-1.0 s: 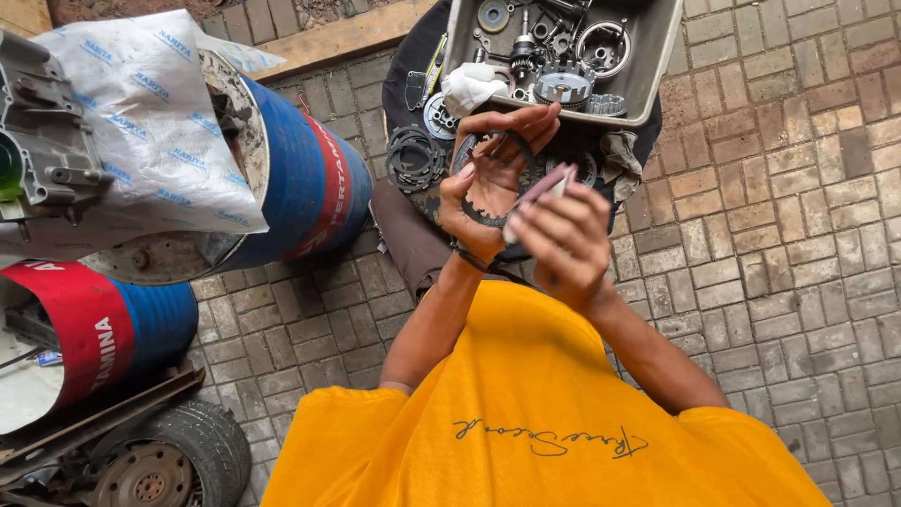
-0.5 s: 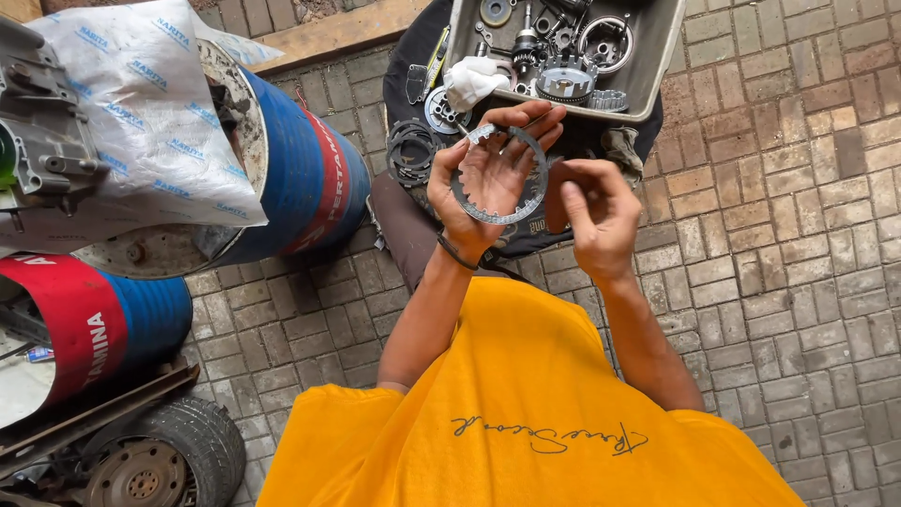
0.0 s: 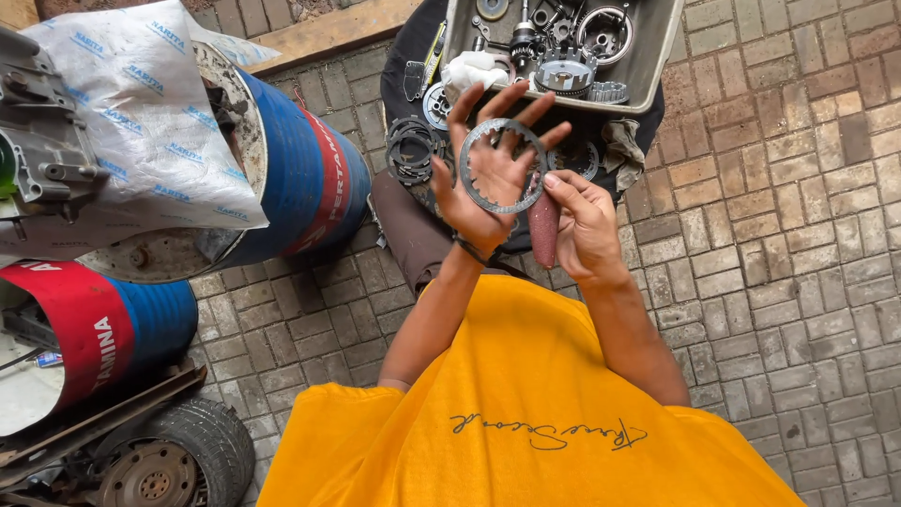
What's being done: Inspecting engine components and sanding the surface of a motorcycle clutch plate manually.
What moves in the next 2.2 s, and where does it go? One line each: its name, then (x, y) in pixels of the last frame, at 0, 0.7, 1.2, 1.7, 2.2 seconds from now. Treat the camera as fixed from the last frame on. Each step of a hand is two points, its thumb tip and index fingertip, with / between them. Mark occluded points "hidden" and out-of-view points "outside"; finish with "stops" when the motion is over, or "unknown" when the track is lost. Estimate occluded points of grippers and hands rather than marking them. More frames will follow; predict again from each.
folded reddish sandpaper: (543, 225) (558, 168) (553, 187) (546, 179) (554, 163)
left hand: (436, 160)/(474, 83) (479, 145)/(501, 107) (464, 132)/(495, 93) (476, 143)/(499, 103) (464, 140)/(496, 100)
right hand: (555, 183)/(550, 173) (546, 188)/(533, 178) (537, 206)/(527, 204) (525, 212)/(512, 207) (539, 189)/(522, 186)

